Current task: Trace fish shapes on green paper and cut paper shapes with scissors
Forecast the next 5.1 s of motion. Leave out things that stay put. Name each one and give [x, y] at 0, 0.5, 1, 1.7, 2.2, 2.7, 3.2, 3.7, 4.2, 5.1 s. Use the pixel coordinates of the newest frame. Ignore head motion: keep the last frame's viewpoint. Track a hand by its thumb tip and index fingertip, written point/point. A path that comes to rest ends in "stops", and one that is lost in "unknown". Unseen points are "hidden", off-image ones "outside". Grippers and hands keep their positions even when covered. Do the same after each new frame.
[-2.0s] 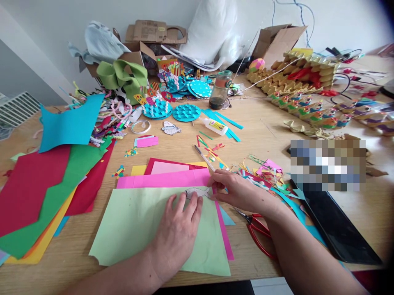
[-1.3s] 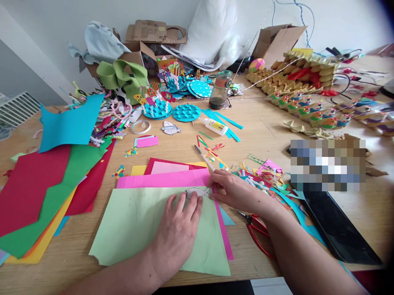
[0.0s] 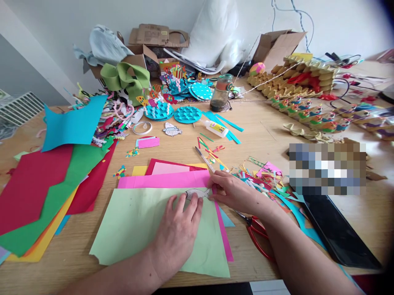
white pen with black tip: [205, 161] [205, 161] [205, 161] [214, 156] [252, 139] [258, 151] [223, 160] [207, 169] [218, 162] [203, 172]
left hand: [192, 217]/[201, 200] [191, 217]/[201, 200] [191, 217]/[201, 200] [193, 215]/[200, 199] [189, 215]/[199, 200] [190, 216]/[200, 201] [193, 218]/[200, 200] [197, 220]/[199, 201] [203, 220]/[201, 201] [202, 219]/[200, 200]
right hand: [212, 195]/[214, 193] [213, 194]/[216, 194] [219, 171]/[217, 168] [220, 163]/[214, 155] [247, 151]/[245, 147] [254, 148]/[247, 144] [226, 149]/[222, 159] [195, 169]/[197, 174] [206, 158]/[210, 169] [191, 172]/[197, 182]

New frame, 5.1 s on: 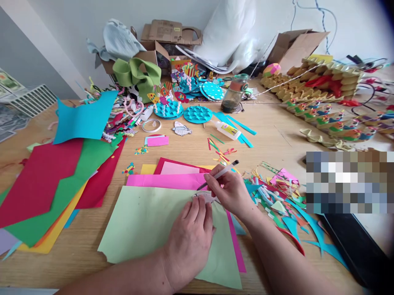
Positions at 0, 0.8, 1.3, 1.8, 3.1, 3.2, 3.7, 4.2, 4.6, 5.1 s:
white pen with black tip: [218, 175] [210, 179] [213, 177] [209, 180] [211, 178] [211, 178] [213, 178] [214, 176] stops
right hand: [204, 175]/[210, 185] [199, 180]/[205, 190] [201, 178]/[206, 187] [197, 181]/[203, 192] [201, 179]/[206, 189] [202, 179]/[207, 188] [205, 177]/[211, 187] [206, 177]/[211, 184] [207, 176]/[213, 184] [208, 176]/[214, 183]

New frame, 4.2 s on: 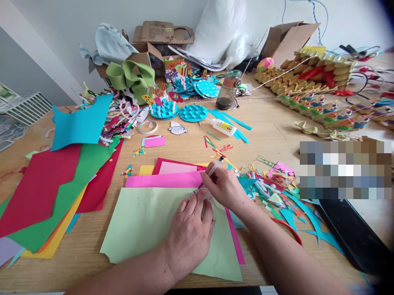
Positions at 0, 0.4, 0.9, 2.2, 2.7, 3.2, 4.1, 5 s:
white pen with black tip: [211, 173] [211, 173] [212, 171] [215, 170] [216, 172] [220, 173] [224, 175] [226, 174]
left hand: [211, 219]/[209, 202] [211, 219]/[209, 201] [210, 219]/[209, 202] [210, 218]/[210, 200] [212, 217]/[210, 199] [215, 211]/[215, 195] stops
right hand: [203, 174]/[208, 181] [204, 174]/[210, 181] [205, 173]/[211, 180] [210, 173]/[216, 179] [208, 177]/[214, 181] [213, 177]/[215, 183] [216, 178]/[222, 184] [220, 180]/[225, 185]

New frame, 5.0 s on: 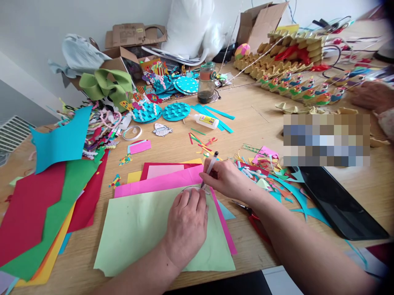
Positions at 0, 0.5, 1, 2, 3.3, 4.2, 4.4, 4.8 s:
white pen with black tip: [209, 169] [209, 169] [209, 169] [210, 169] [213, 170] [219, 167] stops

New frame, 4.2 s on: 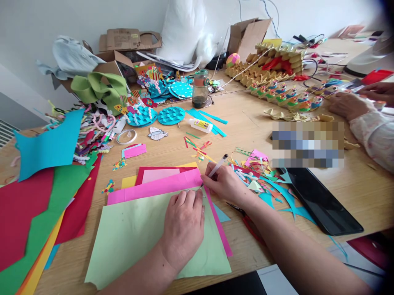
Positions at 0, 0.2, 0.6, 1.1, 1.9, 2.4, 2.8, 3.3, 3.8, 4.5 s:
white pen with black tip: [214, 170] [214, 170] [215, 170] [215, 170] [216, 172] [215, 173] [214, 174] [214, 176] stops
right hand: [205, 177]/[210, 181] [204, 177]/[210, 181] [205, 177]/[211, 181] [205, 176]/[211, 181] [206, 178]/[211, 182] [206, 180]/[211, 184] [205, 181]/[210, 184] [205, 182]/[210, 186] [203, 184]/[209, 189] [202, 184]/[209, 189]

